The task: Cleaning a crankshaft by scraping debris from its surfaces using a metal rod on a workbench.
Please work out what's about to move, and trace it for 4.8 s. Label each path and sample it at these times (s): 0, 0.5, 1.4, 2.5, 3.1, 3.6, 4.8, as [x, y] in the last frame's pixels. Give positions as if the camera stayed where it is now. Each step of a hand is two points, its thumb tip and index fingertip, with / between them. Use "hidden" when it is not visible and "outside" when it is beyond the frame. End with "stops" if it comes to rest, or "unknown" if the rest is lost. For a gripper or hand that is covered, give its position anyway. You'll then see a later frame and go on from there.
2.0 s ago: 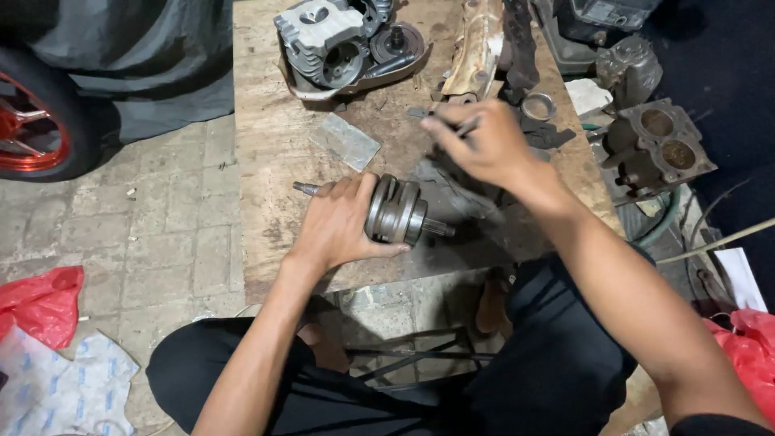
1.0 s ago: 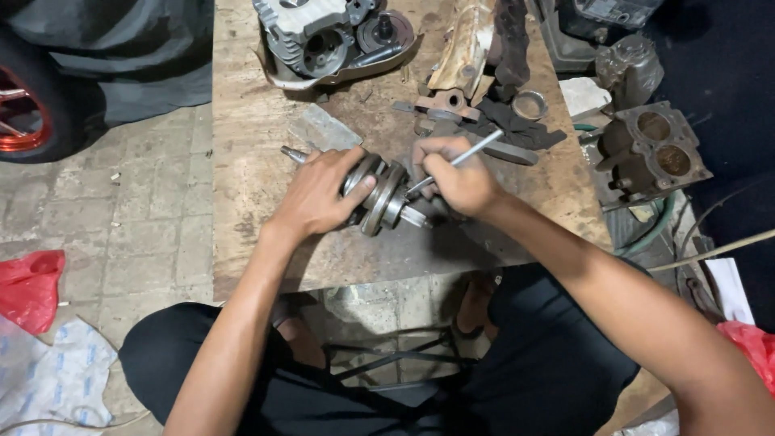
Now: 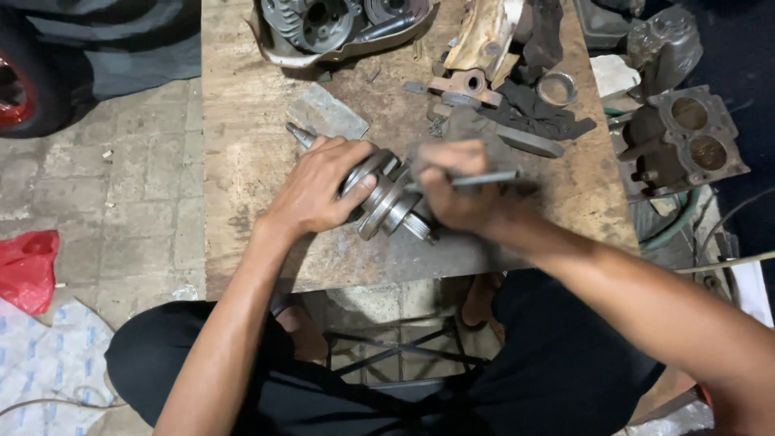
thin metal scraper rod: [466, 180] [456, 204] [461, 173] [454, 162] [435, 180] [474, 140] [458, 185]
left hand: [376, 186]/[367, 177] [377, 187]/[369, 173] [378, 187]/[368, 173] [377, 184]/[370, 168] [373, 194]/[365, 175] [350, 204]/[348, 190] [356, 206]/[360, 173]
right hand: [418, 161]/[427, 186] [406, 173]/[406, 198] [399, 157]/[429, 190] [402, 139]/[424, 183] [382, 162]/[408, 203] [445, 111]/[425, 153] [402, 172]/[435, 195]

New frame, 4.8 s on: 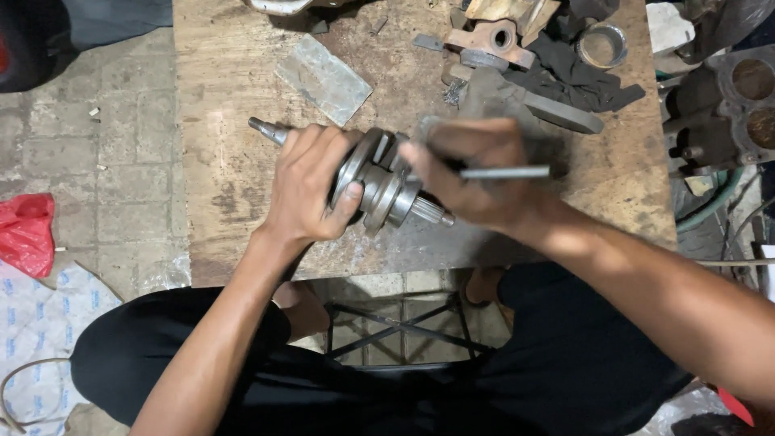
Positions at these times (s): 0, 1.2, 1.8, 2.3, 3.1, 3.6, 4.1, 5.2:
thin metal scraper rod: [478, 173] [462, 208] [460, 211] [482, 182] [499, 141] [483, 143] [482, 138] [472, 176]
right hand: [409, 155]/[449, 184] [389, 180]/[418, 211] [389, 176]/[423, 209] [418, 150]/[447, 187] [473, 104]/[424, 154] [426, 111]/[429, 173] [421, 107]/[449, 158] [403, 139]/[430, 192]

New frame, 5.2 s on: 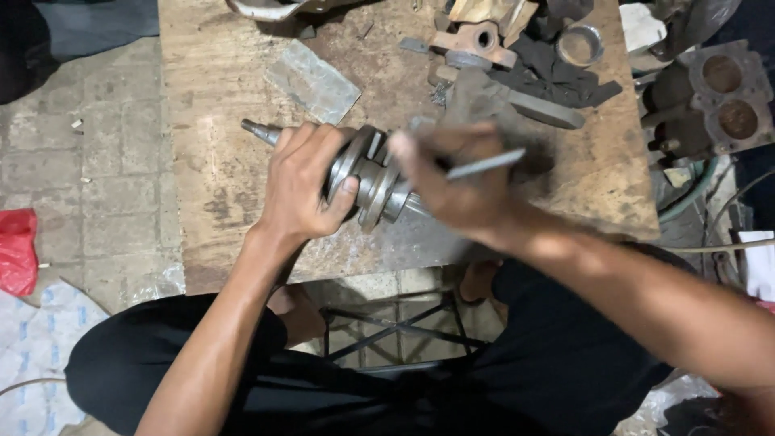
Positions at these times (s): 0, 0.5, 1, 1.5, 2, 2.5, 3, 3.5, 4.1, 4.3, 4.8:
steel crankshaft: [364, 174] [363, 175] [361, 174] [364, 172] [364, 171] [363, 171] [361, 174] [360, 178] [360, 181] [359, 182] [357, 188]
thin metal scraper rod: [460, 172] [461, 164] [453, 192] [465, 174] [469, 205] [473, 202] [473, 180] [450, 235] [458, 216] [470, 179] [476, 210]
left hand: [357, 183]/[355, 148] [356, 182]/[356, 146] [355, 183]/[354, 147] [355, 177]/[352, 145] [355, 175]/[351, 148] [355, 174]/[347, 154] [352, 180]/[350, 151] [341, 194]/[344, 152] [340, 199]/[344, 154] [338, 203]/[345, 153] [331, 215]/[341, 161]
right hand: [392, 139]/[421, 190] [399, 127]/[428, 178] [385, 156]/[420, 199] [407, 141]/[433, 179] [400, 166]/[436, 196] [411, 165]/[443, 194] [415, 142]/[453, 180] [391, 187]/[417, 205] [414, 138]/[434, 171] [414, 143]/[434, 186] [425, 168]/[443, 210]

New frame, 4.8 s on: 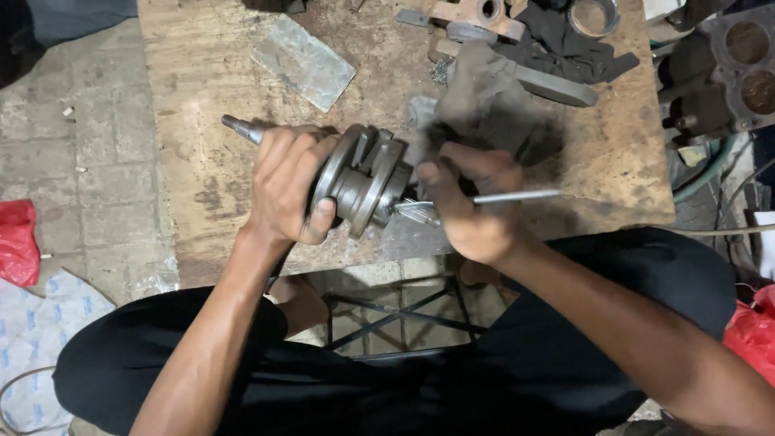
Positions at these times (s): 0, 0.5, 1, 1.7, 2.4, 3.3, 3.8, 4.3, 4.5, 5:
thin metal scraper rod: [478, 200] [467, 215] [446, 242] [459, 227] [451, 234] [475, 177] [456, 216] [465, 155] [462, 168] [452, 144]
left hand: [325, 206]/[335, 148] [328, 202]/[338, 144] [330, 195]/[338, 140] [335, 188]/[341, 141] [334, 193]/[342, 140] [333, 190]/[340, 140] [335, 190]/[340, 141] [336, 190]/[342, 139] [333, 194]/[342, 142] [332, 198]/[340, 141]
right hand: [423, 156]/[443, 200] [395, 185]/[430, 218] [386, 199]/[417, 227] [393, 176]/[416, 208] [389, 187]/[413, 225] [380, 196]/[410, 228] [421, 115]/[439, 164] [402, 124]/[411, 158] [388, 136]/[415, 185] [373, 143]/[409, 187]

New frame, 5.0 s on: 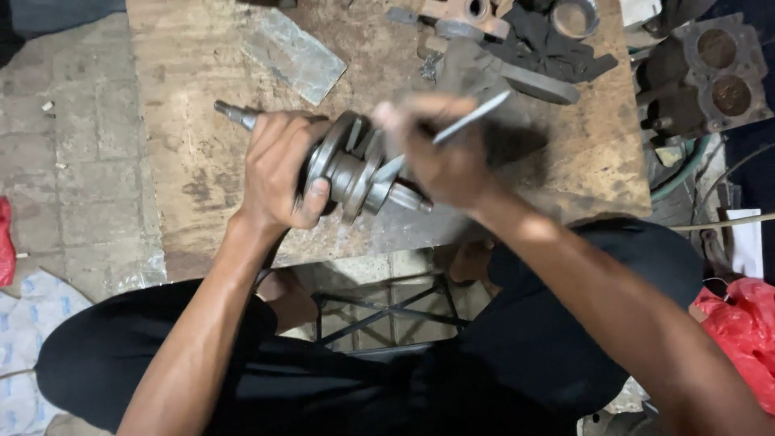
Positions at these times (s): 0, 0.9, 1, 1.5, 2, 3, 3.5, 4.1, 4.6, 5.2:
thin metal scraper rod: [442, 136] [426, 167] [449, 137] [423, 184] [470, 130] [454, 142] [428, 171] [427, 172] [444, 129] [446, 114]
left hand: [323, 189]/[331, 134] [318, 190]/[330, 136] [319, 194]/[333, 133] [321, 192]/[332, 136] [325, 183]/[335, 134] [327, 178]/[336, 131] [329, 172]/[336, 130] [322, 170]/[331, 142] [325, 164]/[324, 146] [328, 157]/[330, 139]
right hand: [365, 133]/[400, 178] [352, 156]/[378, 176] [380, 103]/[412, 151] [350, 157]/[401, 194] [403, 84]/[446, 142] [393, 102]/[420, 155] [356, 143]/[391, 186] [361, 148]/[388, 182] [389, 100]/[417, 146] [400, 81]/[411, 128]

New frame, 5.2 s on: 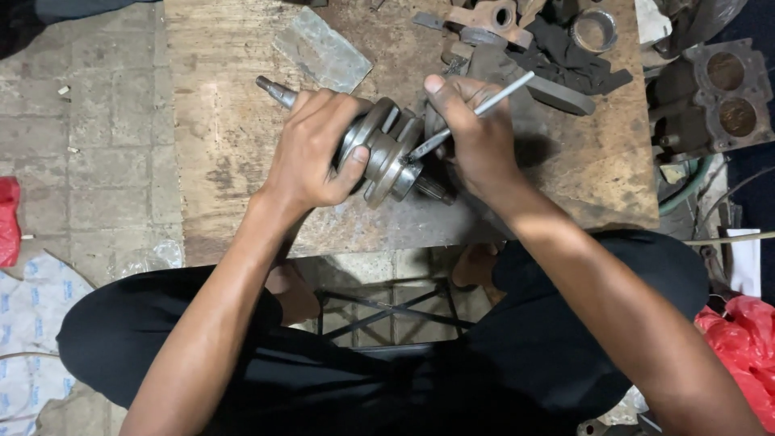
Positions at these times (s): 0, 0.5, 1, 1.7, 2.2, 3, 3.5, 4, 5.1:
steel crankshaft: [378, 149] [378, 148] [377, 151] [366, 163] [373, 156] stops
thin metal scraper rod: [472, 115] [465, 120] [485, 101] [477, 181] [471, 198] [487, 162] [458, 191] [485, 155] [486, 155]
left hand: [358, 150]/[356, 134] [360, 151]/[354, 137] [355, 155]/[351, 140] [340, 188]/[353, 133] [352, 170]/[358, 127] [359, 163]/[364, 122] stops
right hand: [431, 81]/[438, 127] [438, 73]/[435, 120] [464, 55]/[443, 114] [414, 154]/[422, 184] [414, 165]/[434, 192] [446, 115]/[447, 162] [407, 151]/[427, 201] [444, 111]/[444, 161] [436, 111]/[446, 157]

